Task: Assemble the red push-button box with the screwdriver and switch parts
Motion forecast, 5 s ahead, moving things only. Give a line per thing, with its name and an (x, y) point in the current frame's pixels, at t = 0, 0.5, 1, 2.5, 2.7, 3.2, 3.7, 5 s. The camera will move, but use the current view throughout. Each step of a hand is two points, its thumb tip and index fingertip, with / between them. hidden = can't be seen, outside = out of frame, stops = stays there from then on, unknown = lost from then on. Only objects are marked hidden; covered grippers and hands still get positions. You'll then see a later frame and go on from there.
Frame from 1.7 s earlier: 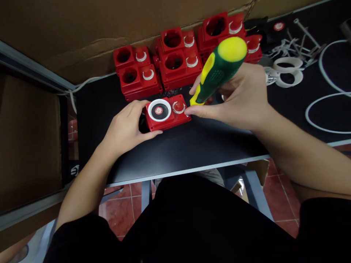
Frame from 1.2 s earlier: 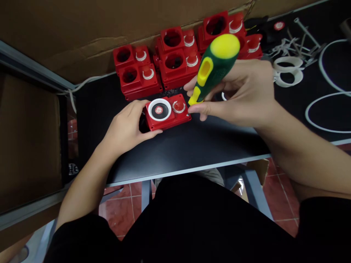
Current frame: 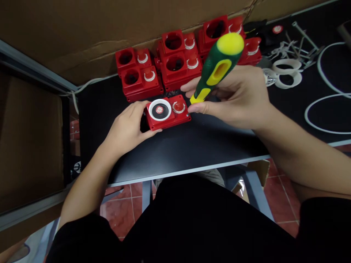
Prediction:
green and yellow screwdriver: (213, 71) (211, 69) (218, 77) (220, 75) (216, 72) (214, 73) (222, 73) (225, 73)
left hand: (158, 130)/(152, 105) (160, 131)/(153, 105) (163, 132)/(154, 106) stops
right hand: (185, 114)/(186, 100) (186, 116)/(185, 97) (182, 120)/(187, 101) (182, 118)/(190, 105) (184, 115)/(187, 102) (186, 116)/(186, 103) (181, 120)/(187, 102) (181, 121)/(188, 98)

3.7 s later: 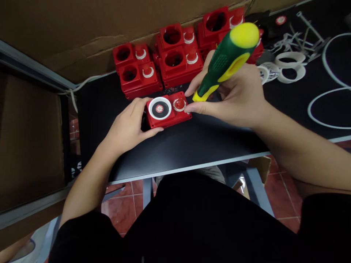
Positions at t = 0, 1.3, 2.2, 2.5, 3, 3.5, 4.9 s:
green and yellow screwdriver: (222, 66) (225, 67) (216, 67) (219, 73) (198, 70) (204, 66) (222, 72)
right hand: (180, 116)/(186, 97) (180, 117)/(186, 94) (180, 118)/(181, 105) (179, 118)/(184, 101) (185, 118)/(188, 94) (182, 117)/(181, 97) (180, 115)/(180, 95)

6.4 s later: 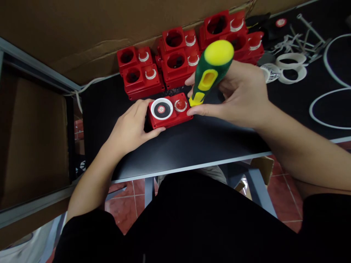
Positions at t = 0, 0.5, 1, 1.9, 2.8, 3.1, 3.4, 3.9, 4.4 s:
green and yellow screwdriver: (208, 76) (216, 63) (219, 70) (232, 65) (220, 55) (231, 42) (225, 52) (220, 55) (222, 54)
right hand: (188, 116)/(190, 93) (195, 106)/(184, 88) (185, 110)/(185, 95) (186, 107)/(182, 87) (198, 94)/(190, 72) (205, 80)/(205, 60) (197, 97)/(198, 71) (196, 96)/(194, 76) (194, 102)/(195, 74)

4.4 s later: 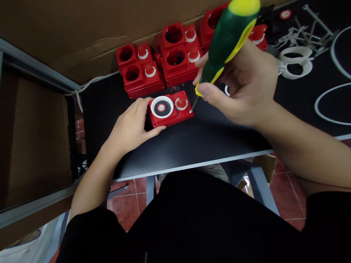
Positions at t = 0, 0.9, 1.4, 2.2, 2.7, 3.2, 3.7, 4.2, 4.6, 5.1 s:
green and yellow screwdriver: (223, 48) (224, 48) (228, 45) hidden outside outside outside outside outside outside
small silver screw: (191, 111) (191, 111) (191, 110) (203, 94) (317, 31) hidden hidden hidden hidden hidden
right hand: (194, 100)/(195, 70) (197, 95)/(195, 69) (197, 96)/(198, 62) (243, 34)/outside outside (321, 36)/outside (319, 54)/(336, 24) (326, 50)/(344, 18) (316, 41)/(336, 14) (324, 38)/(347, 16)

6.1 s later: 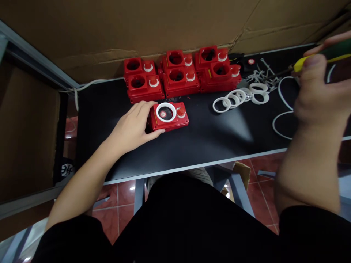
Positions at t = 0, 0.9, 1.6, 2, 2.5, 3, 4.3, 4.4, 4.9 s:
green and yellow screwdriver: (324, 57) (228, 67) (194, 107) (193, 108) (193, 110) stops
red box cover with white ring: (171, 115) (171, 111) (178, 140) (175, 140) (177, 143) (173, 140) stops
left hand: (161, 130)/(156, 106) (163, 128)/(154, 103) (170, 152)/(171, 132) (163, 147)/(164, 127) (165, 150)/(173, 131) (167, 161)/(160, 131) (155, 121)/(160, 118) stops
right hand: (308, 65)/(314, 48) (218, 79)/(212, 79) (191, 112)/(187, 103) (190, 113)/(186, 104) (189, 114)/(188, 101) (182, 112)/(179, 107) (255, 75)/(266, 64) (252, 83)/(260, 77) (253, 82)/(251, 84)

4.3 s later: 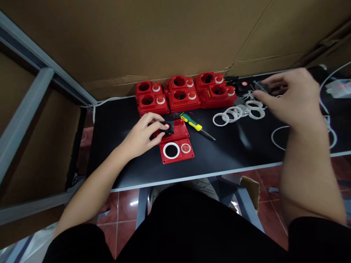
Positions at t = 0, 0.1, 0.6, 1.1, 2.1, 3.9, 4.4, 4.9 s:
black switch cap with red round label: (167, 127) (167, 127) (167, 127) (167, 127) (167, 126) (243, 84) (241, 84) (246, 83)
left hand: (162, 133)/(166, 130) (162, 133)/(165, 131) (162, 133)/(165, 130) (163, 134)/(162, 123) (166, 135)/(163, 125) (161, 132)/(164, 131) (160, 131)/(163, 130) (157, 129)/(160, 129)
right hand: (250, 95)/(258, 86) (249, 101)/(255, 96) (250, 100)/(248, 101) (248, 103)/(242, 101) (182, 125)/(179, 125) (246, 86)/(246, 84) (245, 84)/(243, 78) (252, 72)/(247, 70)

